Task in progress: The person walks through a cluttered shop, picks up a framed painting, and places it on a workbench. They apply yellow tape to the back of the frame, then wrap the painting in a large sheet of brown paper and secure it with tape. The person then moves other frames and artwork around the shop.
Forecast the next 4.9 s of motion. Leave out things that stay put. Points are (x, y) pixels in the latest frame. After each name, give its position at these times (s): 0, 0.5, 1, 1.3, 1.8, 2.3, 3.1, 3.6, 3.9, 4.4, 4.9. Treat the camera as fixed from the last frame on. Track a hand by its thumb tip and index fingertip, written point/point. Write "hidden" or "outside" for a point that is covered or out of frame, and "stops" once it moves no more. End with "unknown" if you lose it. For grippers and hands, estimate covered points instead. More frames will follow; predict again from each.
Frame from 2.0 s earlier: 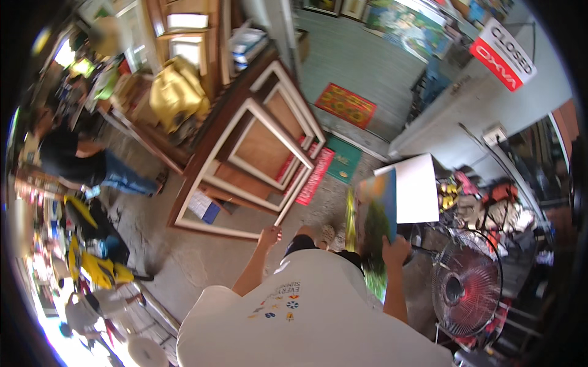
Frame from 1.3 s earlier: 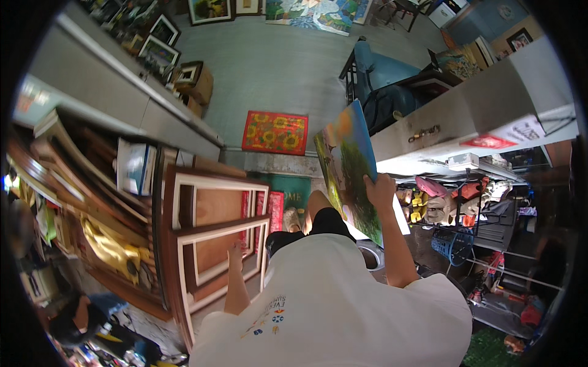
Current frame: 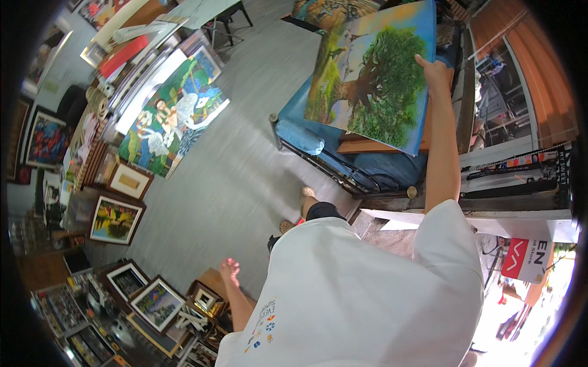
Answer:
green tree canvas painting: (372, 81) (389, 103) (394, 114) (393, 100) (393, 100) (393, 100) hidden hidden hidden hidden hidden
left hand: (225, 259)/(229, 259) (239, 228)/(242, 232) (243, 175)/(242, 182) (257, 95)/(259, 104) (244, 75)/(240, 76) (188, 147)/(187, 154) (416, 348)/(413, 347) (450, 249)/(445, 249) (428, 234)/(424, 231) (444, 261)/(441, 258) (456, 289)/(454, 287)
right hand: (417, 55)/(423, 68) (416, 78)/(424, 79) (423, 90)/(437, 91) (341, 57)/(338, 58) (209, 173)/(235, 178) (243, 246)/(269, 217) (358, 353)/(353, 348) (397, 366)/outside outside outside (403, 362)/outside

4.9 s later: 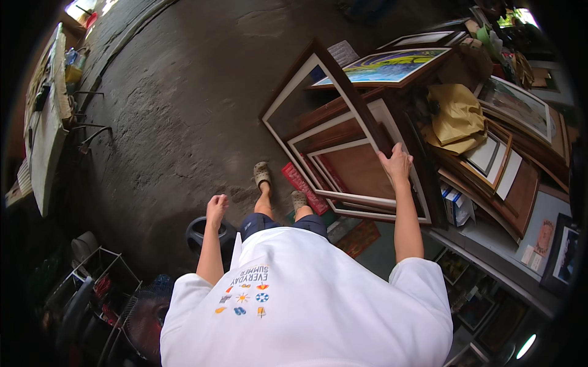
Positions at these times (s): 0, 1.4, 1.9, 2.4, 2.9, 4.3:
large empty brown frame with white inner border: (333, 133) (390, 127) (363, 149) (401, 233) (365, 234) (398, 248)
left hand: (223, 194)/(226, 197) (289, 60)/(281, 66) (435, 145)/(372, 64) (413, 240)/(425, 218) (378, 243)/(381, 228) (421, 273)/(438, 255)
right hand: (381, 154)/(395, 150) (465, 288)/(463, 276) (385, 254)/(376, 258) (379, 251)/(372, 248) (439, 299)/(437, 274) (439, 343)/(453, 330)

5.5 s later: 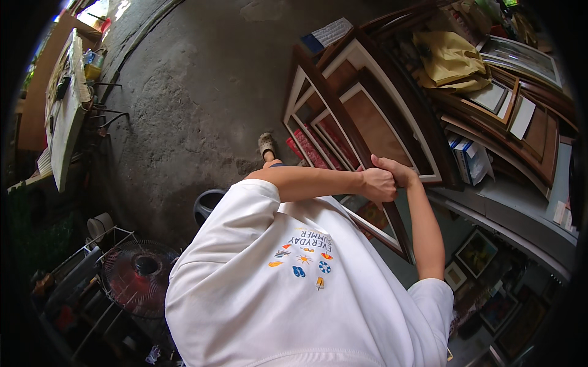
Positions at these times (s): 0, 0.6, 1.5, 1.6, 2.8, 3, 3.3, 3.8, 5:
large empty brown frame with white inner border: (342, 156) (347, 140) (364, 127) (364, 126) (369, 124) (369, 124) (369, 124) (369, 124) hidden
left hand: (377, 208)/(382, 194) (382, 191)/(386, 176) (213, 178)/(214, 185) (218, 185)/(218, 193) (205, 99)/(204, 104) (215, 79)/(214, 84) (189, 69)/(189, 75) (196, 50)/(193, 56) outside
right hand: (373, 156)/(365, 174) (378, 141)/(369, 161) (392, 126)/(404, 119) (396, 127)/(407, 121) (275, 164)/(279, 173) (273, 156)/(273, 165) (277, 89)/(282, 99) (273, 12)/(276, 19) outside

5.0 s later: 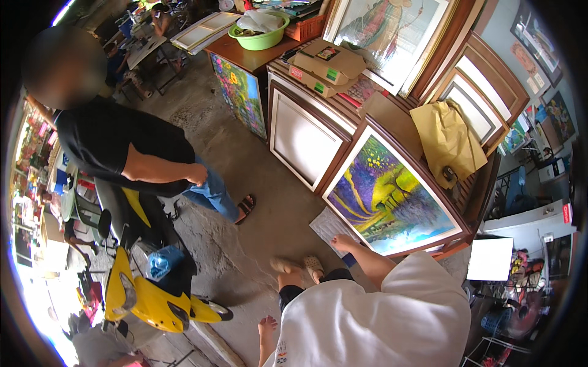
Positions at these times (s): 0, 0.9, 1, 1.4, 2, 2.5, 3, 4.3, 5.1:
canvas painting of a dancer and cathedral: (204, 32) (204, 32) (204, 32) (204, 32) (204, 32) (204, 32) (204, 32) (207, 29) outside
left hand: (271, 315)/(273, 316) (221, 208)/(224, 213) (220, 204)/(223, 209) (213, 195)/(215, 198) (194, 160)/(196, 164) (189, 155)/(192, 156) (172, 127)/(174, 127) (184, 52)/(185, 56) (179, 24)/(177, 26)
right hand: (328, 243)/(335, 243) (296, 205)/(301, 209) (293, 196)/(298, 201) (278, 141)/(283, 145) (259, 149)/(265, 154) (220, 109)/(224, 112) (203, 58)/(206, 59) (211, 29)/(214, 26) outside

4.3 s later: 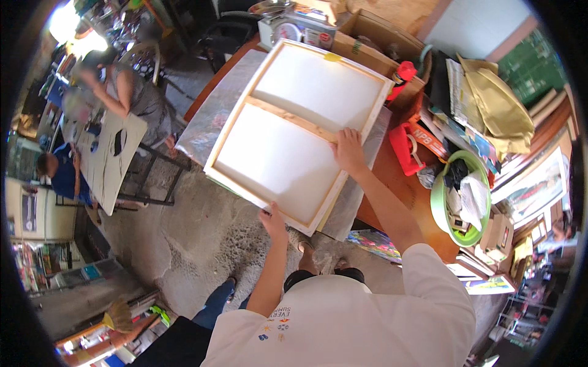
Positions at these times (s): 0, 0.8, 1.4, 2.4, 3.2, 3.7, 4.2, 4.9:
canvas painting of a dancer and cathedral: (299, 128) (374, 72) (526, 272) (473, 357) outside outside outside outside
brown wrapping paper sheet: hidden hidden hidden (461, 310) (471, 357) (459, 336) (477, 331) hidden
left hand: (272, 203)/(268, 205) (326, 212)/(293, 199) (508, 291)/(533, 269) outside unknown
right hand: (331, 144)/(339, 136) (458, 163)/(479, 159) (518, 305)/(513, 306) outside outside outside outside outside

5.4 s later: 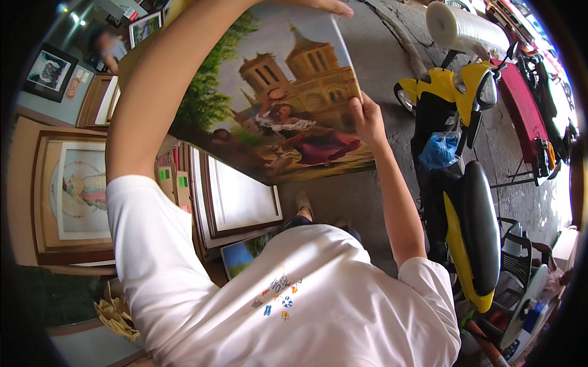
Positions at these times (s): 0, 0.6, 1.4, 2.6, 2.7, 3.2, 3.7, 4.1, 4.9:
canvas painting of a dancer and cathedral: (271, 96) (315, 77) (314, 78) (325, 63) (327, 63) (329, 66) (327, 41) (340, 24) (350, 28)
brown wrapping paper sheet: (133, 64) hidden hidden hidden hidden hidden hidden hidden (350, 23)
left hand: (351, 13)/outside (164, 29)/(180, 25) (245, 65)/(252, 68) (265, 26)/(261, 38) (266, 28)/(264, 39) (274, 28)/(280, 40) (272, 23)/(276, 30) (279, 32)/(283, 36) unknown
right hand: (354, 96)/(349, 97) (413, 93)/(397, 93) (417, 83)/(403, 87) (390, 53)/(381, 52) (390, 55)/(382, 52) (392, 50)/(385, 45) (395, 48)/(388, 44) (402, 43)/(394, 43) (393, 7)/(388, 8)

